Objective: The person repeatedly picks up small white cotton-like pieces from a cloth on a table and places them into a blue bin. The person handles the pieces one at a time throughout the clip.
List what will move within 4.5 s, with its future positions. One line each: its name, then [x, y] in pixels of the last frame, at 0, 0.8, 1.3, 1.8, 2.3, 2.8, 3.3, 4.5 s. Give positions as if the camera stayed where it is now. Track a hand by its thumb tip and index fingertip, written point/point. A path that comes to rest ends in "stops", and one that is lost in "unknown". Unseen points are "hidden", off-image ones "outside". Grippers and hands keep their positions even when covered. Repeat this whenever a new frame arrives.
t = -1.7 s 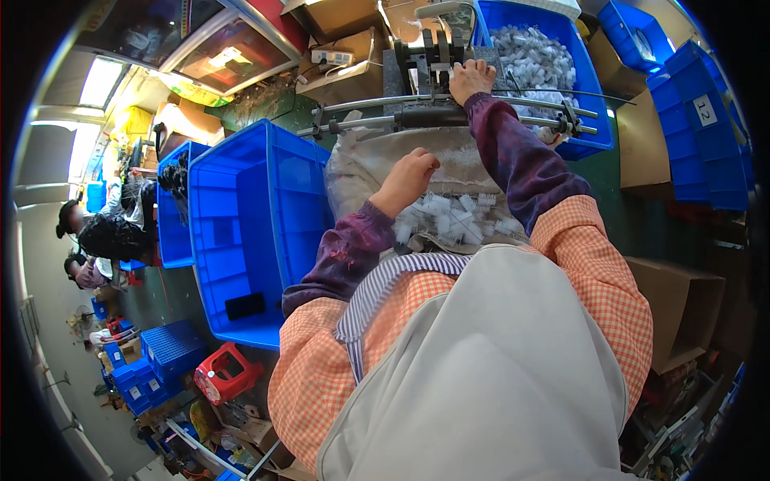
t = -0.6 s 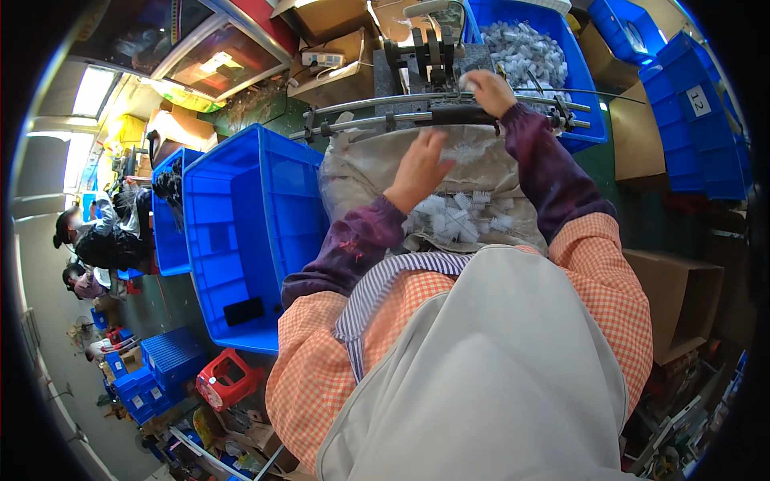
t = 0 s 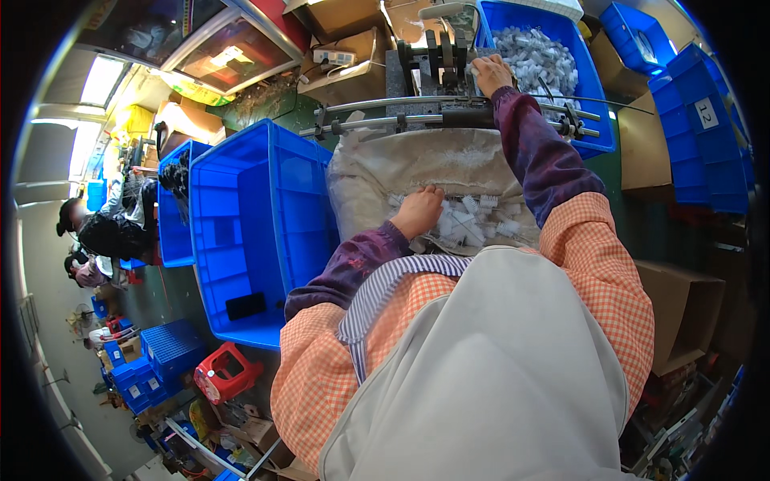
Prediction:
small white bristly piece: hidden hidden hidden [444, 175] [459, 164] [454, 169] [460, 126] [478, 68]
sliding machine carriage with black sleeve: [470, 119] [470, 118] [432, 119] [475, 120] stops
left hand: [440, 210]/[439, 198] [439, 200]/[439, 188] [436, 181]/[439, 171] [438, 172]/[440, 165] [454, 165]/[453, 157] [449, 169]/[448, 162] [460, 145]/[455, 130] [423, 195]/[420, 189]
right hand: [475, 70]/[473, 67] [481, 71]/[485, 67] [458, 76]/[462, 73] [497, 71]/[499, 66] [513, 65]/[516, 63] [513, 66]/[510, 60] [470, 133]/[460, 124] [485, 73]/[488, 66]

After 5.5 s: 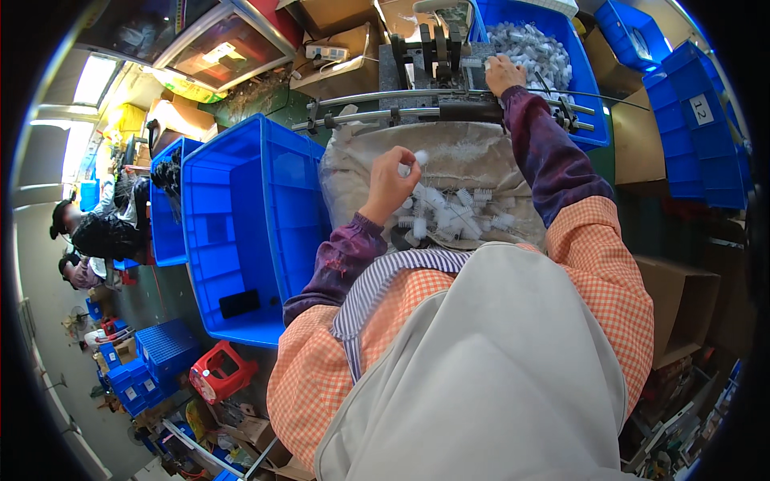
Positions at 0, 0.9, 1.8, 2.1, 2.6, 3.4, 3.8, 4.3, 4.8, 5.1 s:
small white bristly piece: [420, 158] [475, 67] [471, 62] hidden hidden hidden hidden hidden hidden hidden
small white bristly piece: hidden hidden hidden hidden [433, 157] [478, 68] [470, 64] [469, 62] [467, 63] hidden
sliding machine carriage with black sleeve: [469, 112] [470, 111] [465, 113] [436, 110] [468, 111] [468, 113] [468, 113] [468, 113] [461, 112] [426, 112]
left hand: [416, 165]/[412, 159] [429, 200]/[429, 174] [418, 175]/[426, 164] [424, 169]/[429, 157] [426, 160]/[423, 149] [438, 194]/[436, 174] [429, 205]/[425, 202] [407, 172]/[399, 163] [406, 171]/[405, 167] [420, 166]/[423, 162]
right hand: [486, 69]/[488, 63] [479, 68]/[477, 64] [480, 71]/[486, 66] [458, 71]/[462, 65] [484, 66]/[486, 64] [480, 68]/[477, 66] [474, 65]/[473, 63] [470, 63]/[468, 58] [474, 71]/[480, 66] [453, 69]/[457, 65]

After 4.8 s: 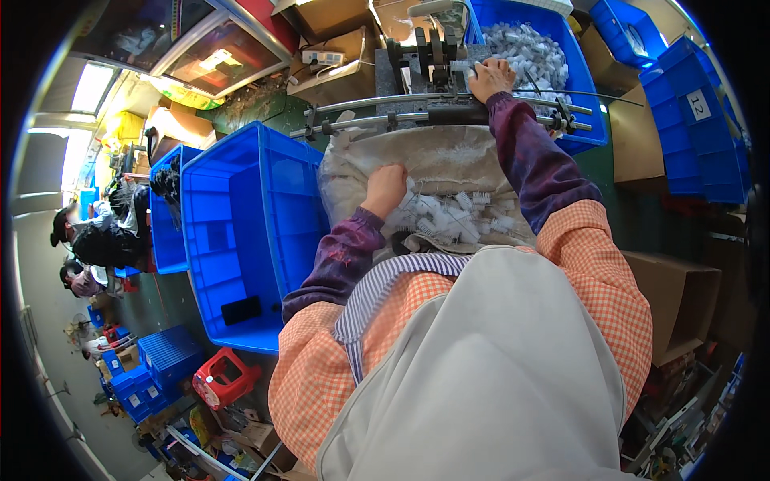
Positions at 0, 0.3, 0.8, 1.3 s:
small white bristly piece: [409, 183] [415, 176] [426, 161] [441, 152]
sliding machine carriage with black sleeve: [457, 115] [422, 117] [467, 116] [467, 116]
left hand: [404, 176]/[403, 171] [417, 171]/[420, 166] [419, 166]/[425, 156] [436, 158]/[438, 148]
right hand: [469, 74]/[476, 69] [448, 73]/[453, 68] [491, 66]/[490, 64] [540, 61]/[547, 61]

